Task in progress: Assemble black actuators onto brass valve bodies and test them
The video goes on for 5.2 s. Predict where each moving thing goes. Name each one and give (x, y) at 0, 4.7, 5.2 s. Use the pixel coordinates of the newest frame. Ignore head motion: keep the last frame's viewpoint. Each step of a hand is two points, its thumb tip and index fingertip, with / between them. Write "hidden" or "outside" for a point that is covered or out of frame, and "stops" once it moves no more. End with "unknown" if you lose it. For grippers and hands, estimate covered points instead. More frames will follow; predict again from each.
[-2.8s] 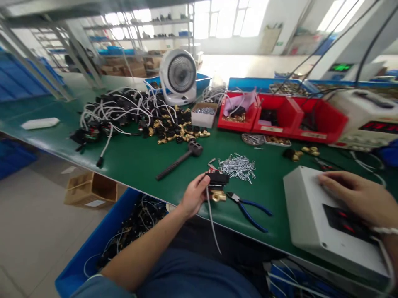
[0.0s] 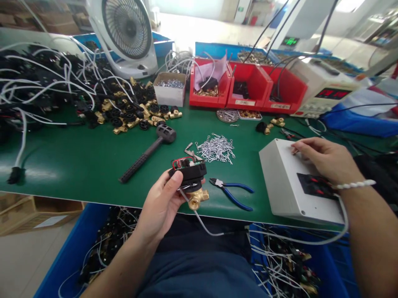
left hand: (182, 169)/(189, 167) (62, 133)/(56, 131) (116, 151)/(118, 153)

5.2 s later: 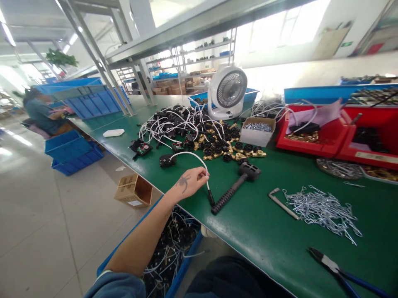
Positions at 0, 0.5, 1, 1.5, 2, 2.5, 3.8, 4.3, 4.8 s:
black actuator with white cable: (166, 161) (213, 180) (250, 202) (263, 206) (266, 206) (268, 207) (221, 184) (263, 197) outside
left hand: (209, 178)/(209, 179) (274, 217)/(272, 222) outside outside outside outside (222, 184)/(210, 178) (265, 209)/(254, 183) (253, 220)/(247, 207)

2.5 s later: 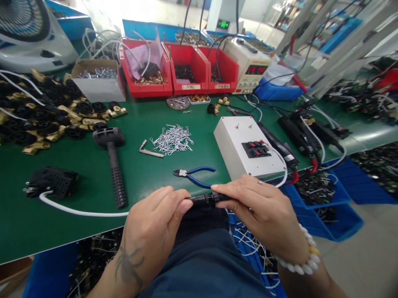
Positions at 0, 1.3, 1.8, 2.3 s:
black actuator with white cable: (53, 182) (77, 171) (101, 160) (178, 183)
white test lead with black connector: (282, 183) (251, 191) stops
left hand: (190, 199)/(189, 203) (72, 170)/(57, 172) (113, 170)/(74, 150) (128, 182)/(119, 174)
right hand: (219, 195)/(212, 188) (246, 125)/(239, 127) (181, 185)/(170, 157) (182, 203)/(179, 160)

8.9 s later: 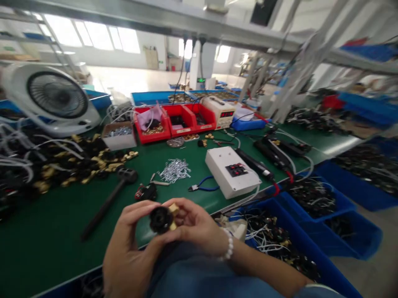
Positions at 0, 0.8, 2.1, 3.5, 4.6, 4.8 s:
black actuator with white cable: (146, 193) (149, 193) (154, 206) (181, 208) (152, 208) (153, 208)
brass valve body with black collar: (164, 219) (180, 217) (167, 230) (196, 235) (162, 217) (162, 217)
left hand: (167, 230)/(150, 212) (157, 193)/(143, 185) (151, 216)/(145, 183) (199, 238)/(170, 208) (163, 222)/(146, 203) (164, 223)/(146, 203)
right hand: (166, 243)/(162, 209) (185, 236)/(180, 205) (165, 237)/(164, 215) (192, 184)/(178, 195) (169, 186)/(171, 184) (169, 176)/(169, 179)

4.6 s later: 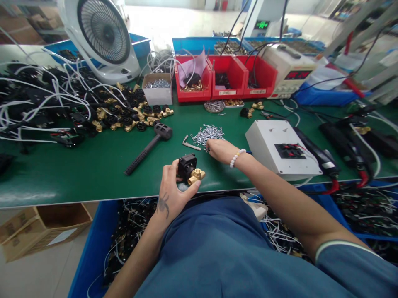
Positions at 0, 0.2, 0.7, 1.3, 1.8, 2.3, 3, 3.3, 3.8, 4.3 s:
black actuator with white cable: (187, 166) (188, 166) (195, 169) (203, 174) (199, 176) (186, 165) (186, 166) (187, 165) (189, 167) (190, 165)
brass valve body with black collar: (197, 176) (197, 176) (206, 186) (218, 198) (211, 196) (194, 176) (193, 176) (194, 178) (197, 179) (198, 177)
black mallet: (149, 147) (149, 147) (149, 147) (149, 147) (149, 147) (149, 147) (160, 128) (203, 133) (222, 156) (246, 134)
small metal retaining clip: hidden (210, 139) (211, 163) (210, 178) (205, 180) (187, 169) (187, 168) (189, 168) (192, 170) (192, 169)
left hand: (197, 181)/(182, 160) (198, 182)/(183, 160) (207, 191)/(191, 160) (219, 203)/(203, 160) (211, 199)/(201, 163) (195, 180)/(182, 157) (193, 182)/(181, 157) (195, 182)/(183, 158) (199, 183)/(186, 158) (199, 183)/(187, 158)
right hand: (204, 151)/(205, 150) (207, 140)/(206, 143) (213, 157)/(212, 155) (214, 174)/(212, 178) (206, 177)/(206, 181) (208, 150)/(203, 147) (152, 130)/(151, 131) (211, 151)/(214, 151) (230, 161)/(240, 176) (245, 142)/(249, 165)

